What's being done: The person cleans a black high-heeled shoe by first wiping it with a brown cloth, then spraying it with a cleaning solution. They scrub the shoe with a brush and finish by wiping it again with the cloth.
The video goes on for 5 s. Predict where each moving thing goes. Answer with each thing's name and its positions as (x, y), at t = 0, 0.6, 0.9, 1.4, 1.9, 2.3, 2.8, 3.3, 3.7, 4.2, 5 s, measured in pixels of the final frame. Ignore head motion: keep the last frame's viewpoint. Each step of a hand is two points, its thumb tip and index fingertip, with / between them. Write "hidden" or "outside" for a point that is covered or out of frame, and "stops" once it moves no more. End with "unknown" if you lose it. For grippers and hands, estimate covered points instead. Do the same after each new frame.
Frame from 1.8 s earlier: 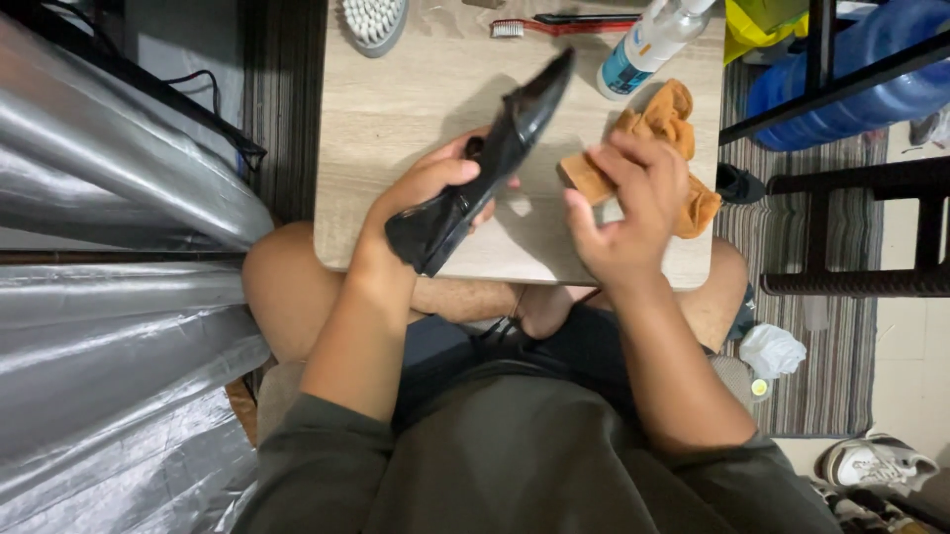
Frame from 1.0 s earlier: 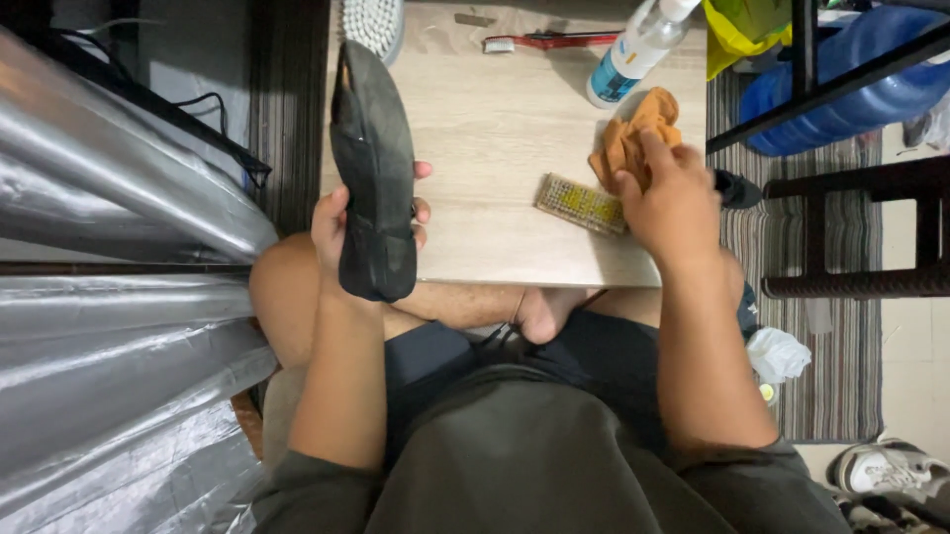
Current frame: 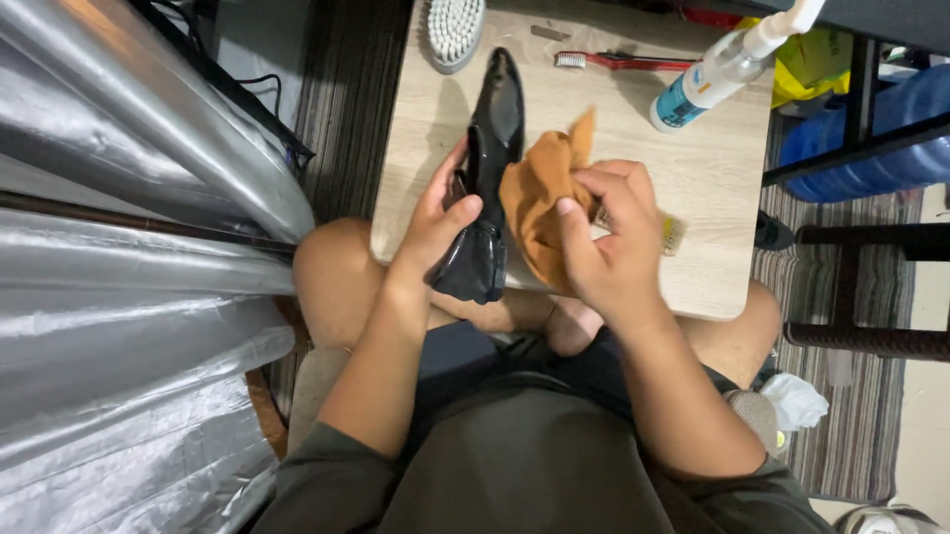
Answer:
black strapped shoe: (487, 175) (477, 160) (511, 162) (528, 180) (516, 176) (511, 177) (561, 174) (545, 149) (519, 151) (513, 156) (524, 154)
orange-brown cloth: (543, 196) (508, 265) (603, 278) (716, 253) (690, 220) (689, 223) (817, 258) (557, 304) stops
left hand: (478, 201)/(463, 141) (477, 178)/(442, 128) (528, 201)/(467, 129) (546, 218)/(492, 136) (539, 247)/(508, 190) (534, 247)/(511, 240) (543, 213)/(511, 237) (538, 229)/(531, 253) (534, 242)/(525, 270) (504, 224)/(513, 258) (490, 217)/(508, 248)
right hand: (569, 199)/(574, 175) (514, 296)/(503, 287) (614, 285)/(610, 269) (702, 244)/(743, 218) (681, 233)/(723, 187) (689, 230)/(706, 229) (837, 319)/(837, 311) (573, 306)/(567, 260) (567, 278)/(569, 237) (563, 250)/(539, 217) (552, 255)/(544, 221)

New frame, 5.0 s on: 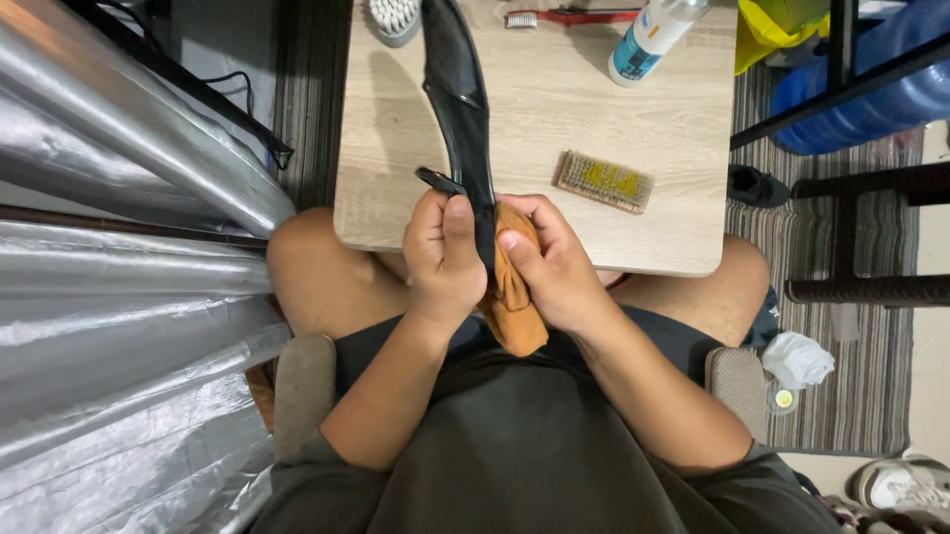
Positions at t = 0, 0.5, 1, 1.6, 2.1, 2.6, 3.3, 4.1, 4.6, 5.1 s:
black strapped shoe: (465, 131) (463, 132) (435, 142) (450, 126) (435, 129) (470, 133) (475, 123) (465, 127) (461, 131) (455, 128)
orange-brown cloth: (514, 285) (509, 289) (538, 290) (519, 282) (526, 288) (513, 288) (516, 289) (538, 297) (623, 202) (501, 86)
wooden brush with yellow bristles: (603, 181) (603, 181) (603, 181) (603, 181) (603, 181) (603, 181) (603, 181) (603, 181) (587, 162) outside
left hand: (437, 198)/(461, 229) (429, 184)/(452, 221) (410, 169)/(430, 203) (449, 200)/(461, 239) (460, 192)/(472, 227) (458, 186)/(466, 213) (487, 171)/(486, 203) (481, 163)/(482, 196) (472, 171)/(475, 197) (471, 171)/(468, 197)
right hand: (505, 232)/(496, 198) (501, 270)/(506, 200) (533, 258)/(555, 207) (494, 220)/(507, 219) (513, 221)/(523, 235) (497, 231)/(511, 238) (510, 227)/(518, 243) (520, 227)/(536, 236) (596, 196)/(625, 159) (470, 28)/(513, 16)

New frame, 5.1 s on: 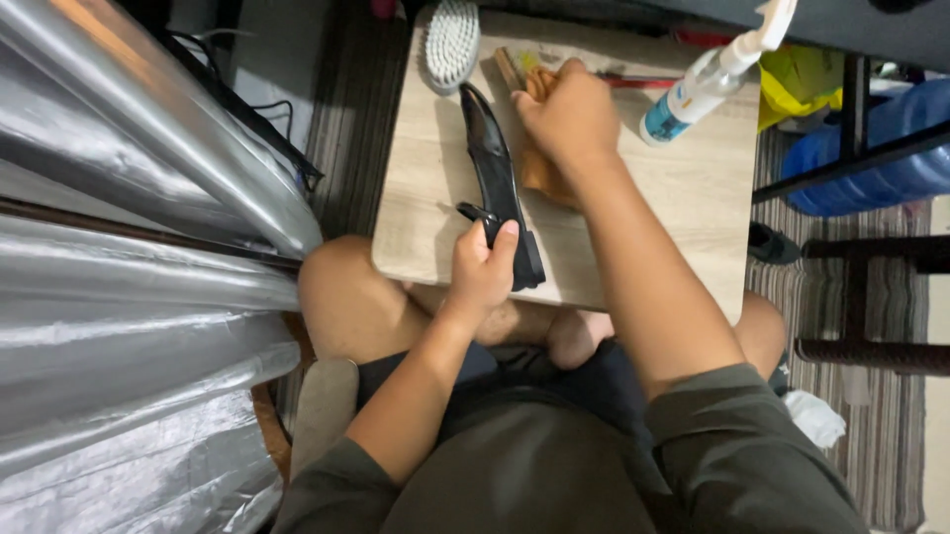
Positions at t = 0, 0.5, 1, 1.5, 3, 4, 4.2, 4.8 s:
black strapped shoe: (497, 184) (506, 189) (505, 195) (535, 196) (531, 182) (573, 265) (573, 280) (584, 286)
orange-brown cloth: (540, 148) (612, 224) (644, 263) (665, 248) (611, 319) (634, 330) (625, 324) (657, 303)
left hand: (509, 225)/(503, 248) (514, 220)/(513, 244) (519, 218)/(520, 241) (552, 217)/(550, 245) (566, 230)/(577, 249) (556, 217)/(605, 228) (558, 229)/(614, 240) (546, 223)/(606, 242)
right hand: (517, 96)/(558, 88) (599, 160)/(633, 139) (644, 273)/(672, 239) (642, 263)/(697, 224) (585, 283)/(604, 263) (608, 341)/(617, 295) (591, 341)/(603, 287) (622, 313)/(620, 252)

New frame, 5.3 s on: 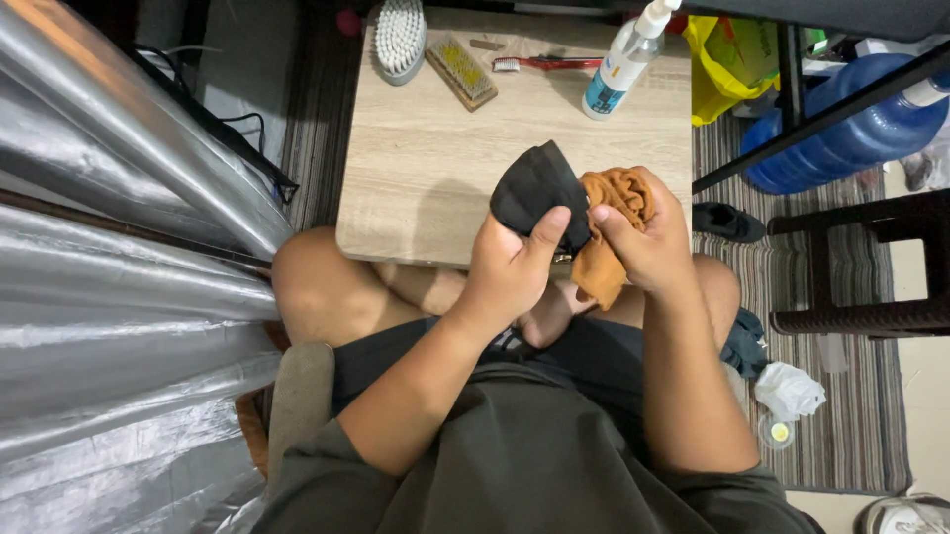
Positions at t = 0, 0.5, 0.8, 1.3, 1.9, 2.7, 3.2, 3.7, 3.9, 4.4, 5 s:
black strapped shoe: (540, 200) (543, 197) (538, 204) (535, 204) (540, 197) (511, 200) (508, 206) (507, 215) (508, 220) (540, 253) (550, 258)
orange-brown cloth: (609, 230) (609, 228) (610, 237) (605, 244) (601, 243) (570, 263) (607, 240) (573, 246) (621, 234) (600, 274) (596, 293)
left hand: (566, 213)/(553, 187) (572, 200)/(583, 184) (553, 205)/(566, 200) (550, 208)/(566, 200) (548, 199)/(571, 182) (489, 181)/(506, 187) (476, 190)/(477, 178) (482, 205)/(487, 183) (480, 222)/(516, 197) (572, 268)/(572, 270) (569, 231)/(566, 238)
right hand: (593, 204)/(606, 198) (580, 202)/(598, 168) (592, 212)/(603, 181) (578, 216)/(589, 177) (579, 205)/(589, 175) (596, 219)/(598, 224) (610, 212)/(624, 214) (590, 215)/(587, 203) (644, 200)/(663, 168) (587, 241)/(563, 209) (610, 235)/(591, 230)

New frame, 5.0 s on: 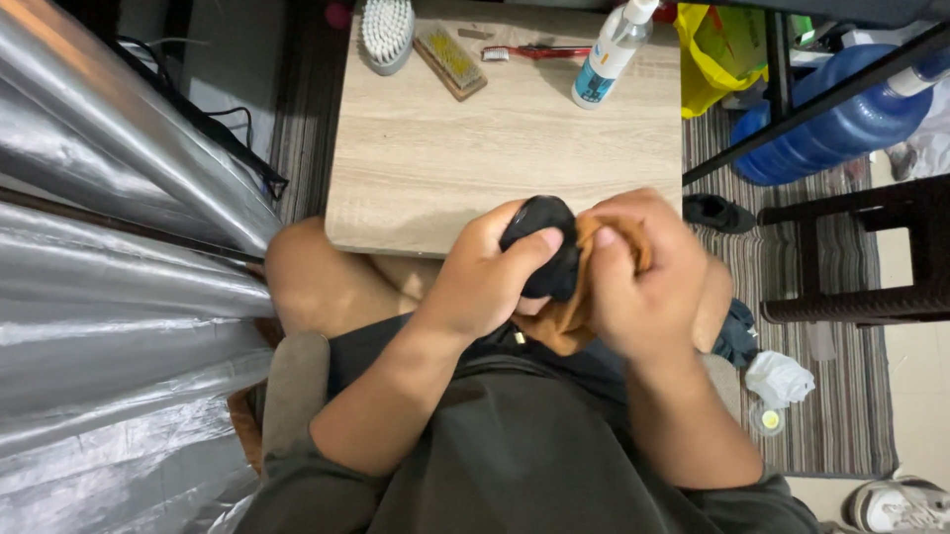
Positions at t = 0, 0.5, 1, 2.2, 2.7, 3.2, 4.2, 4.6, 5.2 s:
black strapped shoe: (543, 249) (533, 197) (527, 183) (534, 161) (538, 165) (554, 173) (507, 180) (511, 179) (516, 164)
orange-brown cloth: (591, 285) (558, 284) (568, 259) (589, 239) (589, 239) (589, 239) (555, 283) (532, 266) (536, 254)
left hand: (562, 222)/(560, 229) (511, 261)/(522, 257) (469, 240)/(489, 239) (488, 232)/(497, 221) (490, 246)/(502, 231) (516, 248)/(520, 231) (486, 225)/(474, 244) (496, 223)/(478, 247) (513, 222)/(499, 240)
right hand: (604, 225)/(585, 220) (556, 213)/(552, 191) (573, 195)/(585, 180) unknown

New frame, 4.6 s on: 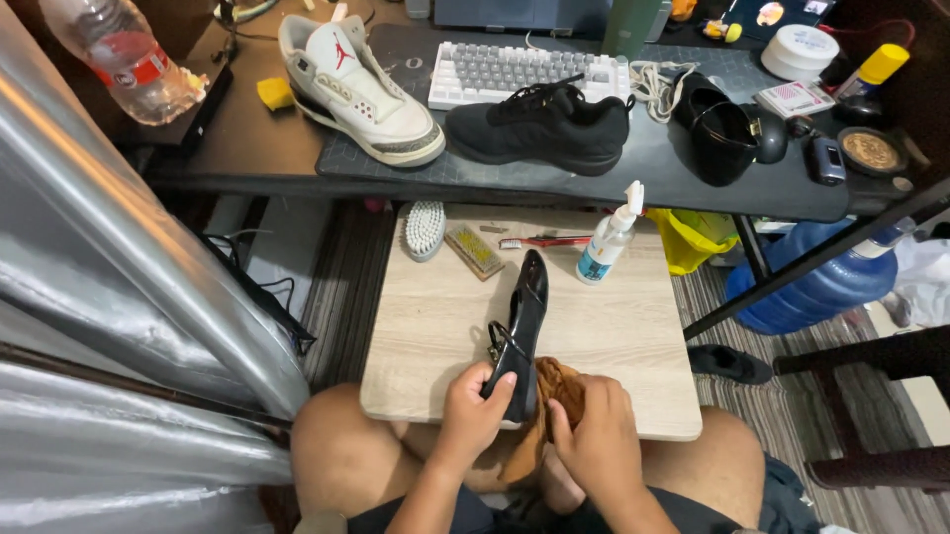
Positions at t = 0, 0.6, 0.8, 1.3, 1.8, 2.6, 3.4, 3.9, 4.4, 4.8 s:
black strapped shoe: (521, 335) (525, 323) (517, 319) (512, 319) (508, 318) (513, 323) (509, 339) (508, 351) (552, 387) (510, 356)
orange-brown cloth: (546, 415) (549, 403) (540, 401) (531, 410) (528, 401) (529, 406) (537, 449) (607, 419) (607, 403) (536, 421)
left hand: (510, 374)/(495, 398) (525, 374)/(514, 391) (516, 372)/(511, 391) (504, 368)/(496, 394) (509, 370)/(501, 392) (508, 366)/(504, 389) (503, 353)/(497, 382) (539, 379)/(539, 358) (585, 421)/(560, 362) (507, 343)/(500, 321)
right hand: (555, 406)/(574, 380) (550, 398)/(552, 388) (540, 375)/(553, 377) (528, 412)/(546, 411) (531, 374)/(541, 384) (529, 407)/(536, 410) (565, 441)/(572, 449) (649, 421)/(647, 416) (620, 408)/(624, 390) (555, 382)/(557, 393)

